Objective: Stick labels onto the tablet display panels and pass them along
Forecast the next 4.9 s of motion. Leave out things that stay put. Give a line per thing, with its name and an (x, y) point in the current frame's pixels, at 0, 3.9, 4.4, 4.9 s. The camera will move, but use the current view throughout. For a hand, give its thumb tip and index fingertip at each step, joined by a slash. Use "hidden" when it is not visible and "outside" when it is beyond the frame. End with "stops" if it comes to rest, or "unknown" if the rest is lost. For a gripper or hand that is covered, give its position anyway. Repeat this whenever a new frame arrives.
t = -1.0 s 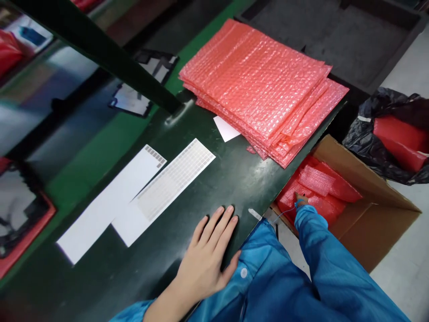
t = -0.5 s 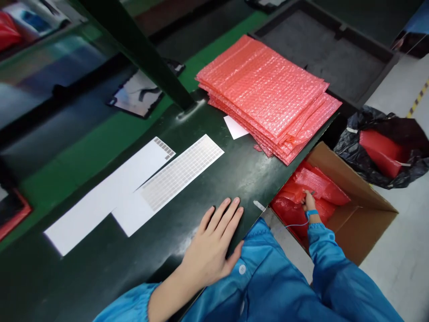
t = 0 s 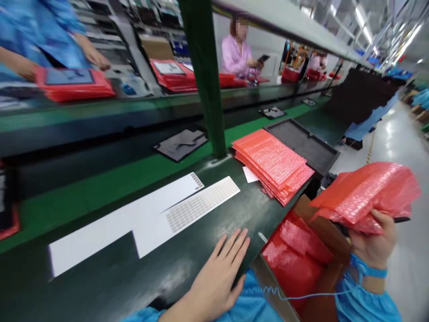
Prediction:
bunch of red bubble bags: (367, 194) hidden (262, 158) (262, 158)
tablet display panel: (181, 144) (115, 269) (109, 266) (10, 306)
red bubble bag: hidden hidden (273, 147) (168, 247)
black tweezers: hidden hidden (281, 104) (183, 179)
left hand: (238, 273)/(252, 239) (77, 316)/(76, 285) outside/(73, 284) outside

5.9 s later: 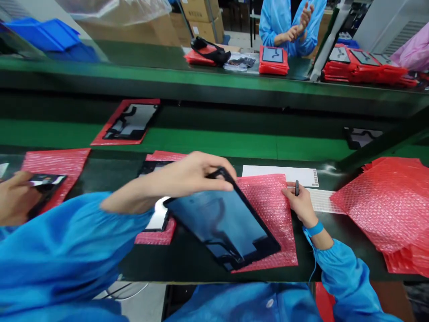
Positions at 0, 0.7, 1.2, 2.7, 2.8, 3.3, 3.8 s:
tablet display panel: (221, 219) (251, 218) stops
red bubble bag: (265, 219) (256, 214) stops
black tweezers: (297, 189) (317, 189) (334, 176) (329, 179) (329, 179) (308, 189) (291, 201)
left hand: (235, 191)/(232, 185) (274, 194)/(275, 185) (313, 214)/(309, 188) (310, 215)/(309, 190) (311, 216)/(309, 190) (281, 202)/(280, 200) (268, 222)/(271, 212)
right hand: (283, 187)/(286, 185) (316, 177)/(306, 182) (327, 172)/(324, 179) (322, 175)/(323, 180) (322, 175)/(323, 180) (304, 186)/(303, 191) (284, 198)/(284, 203)

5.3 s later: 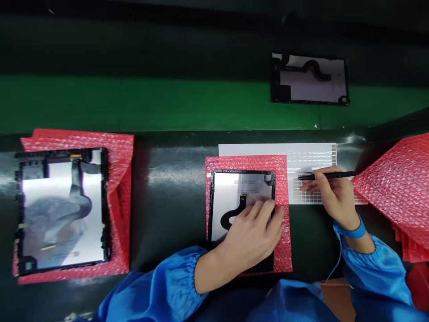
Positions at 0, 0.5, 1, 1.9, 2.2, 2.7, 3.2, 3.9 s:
tablet display panel: (241, 221) (241, 219) (235, 226) (223, 224) (226, 223) (233, 227) (228, 248) (301, 82)
red bubble bag: (249, 216) (249, 216) (249, 216) (249, 216) (249, 216) (249, 216) (243, 230) (308, 86)
black tweezers: (327, 175) (325, 173) (308, 198) (241, 193) (240, 193) (253, 193) (281, 193) (343, 173)
left hand: (280, 223)/(282, 206) (289, 223)/(292, 198) (212, 198)/(217, 196) (208, 203)/(212, 206) (209, 202)/(213, 204) (208, 201)/(206, 201) (219, 216)/(205, 219) (304, 20)/(294, 23)
right hand: (315, 173)/(313, 175) (313, 172)/(310, 174) (297, 190)/(296, 195) (225, 194)/(229, 194) (224, 194)/(227, 195) (238, 194)/(240, 192) (278, 191)/(273, 188) (347, 168)/(333, 166)

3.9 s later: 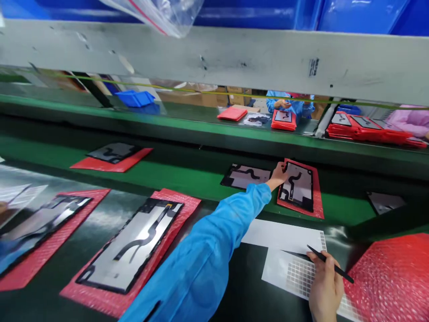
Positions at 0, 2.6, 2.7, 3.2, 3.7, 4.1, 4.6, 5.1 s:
tablet display panel: (297, 186) (246, 181) stops
tablet display panel: (246, 177) (224, 275) (233, 285) (243, 302) (247, 304) (243, 297) (236, 279) (238, 274)
red bubble bag: (301, 189) (256, 193) stops
red bubble bag: (395, 273) (271, 303) (253, 321) (238, 312) (239, 314) (238, 303) (231, 283) (232, 284)
black tweezers: (330, 264) outside outside (311, 301) (304, 266) (300, 260) (299, 272) (339, 245)
left hand: (293, 165)/(290, 164) outside/(226, 318) outside outside (227, 267)/(223, 271) (227, 262)/(215, 262) (224, 250)/(210, 245) (268, 257)/(270, 249)
right hand: (330, 257)/(323, 255) outside outside (293, 286)/(294, 276) (292, 258)/(299, 275) (289, 251)/(285, 254) (305, 275)/(296, 252) (341, 233)/(329, 243)

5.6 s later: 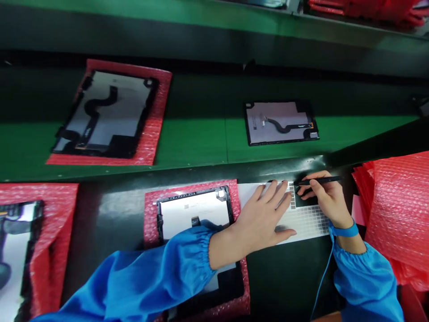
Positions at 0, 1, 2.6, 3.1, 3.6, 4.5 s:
tablet display panel: (281, 122) (281, 122) (281, 122) (213, 123) (187, 116) (153, 271)
red bubble bag: hidden hidden hidden outside outside (210, 251)
black tweezers: (318, 181) (318, 188) (267, 210) (398, 227) (355, 276) outside
left hand: (295, 235)/(290, 196) (286, 249)/(280, 212) (235, 258)/(234, 223) (193, 141)/(165, 136) (144, 97)/(154, 101) (96, 174)/(140, 163)
right hand: (309, 179)/(307, 179) (309, 187)/(305, 185) (256, 211)/(257, 207) (385, 217)/(368, 207) (420, 220)/(414, 211) outside

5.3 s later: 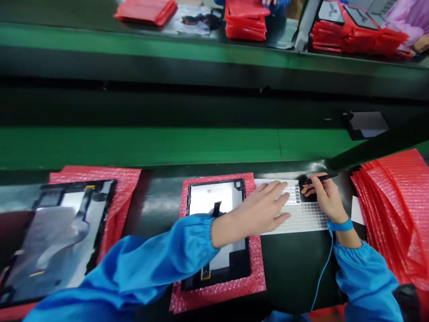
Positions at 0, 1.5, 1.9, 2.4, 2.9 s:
black tweezers: (320, 179) (263, 193) (262, 196) (261, 195) (295, 203)
left hand: (289, 214)/(287, 195) (246, 237)/(246, 218) (243, 238)/(244, 219) (244, 237)/(244, 213) (244, 237)/(244, 212)
right hand: (312, 177)/(309, 178) (254, 190)/(257, 194) (252, 194)/(256, 199) (251, 194)/(255, 200) (285, 200)/(285, 202)

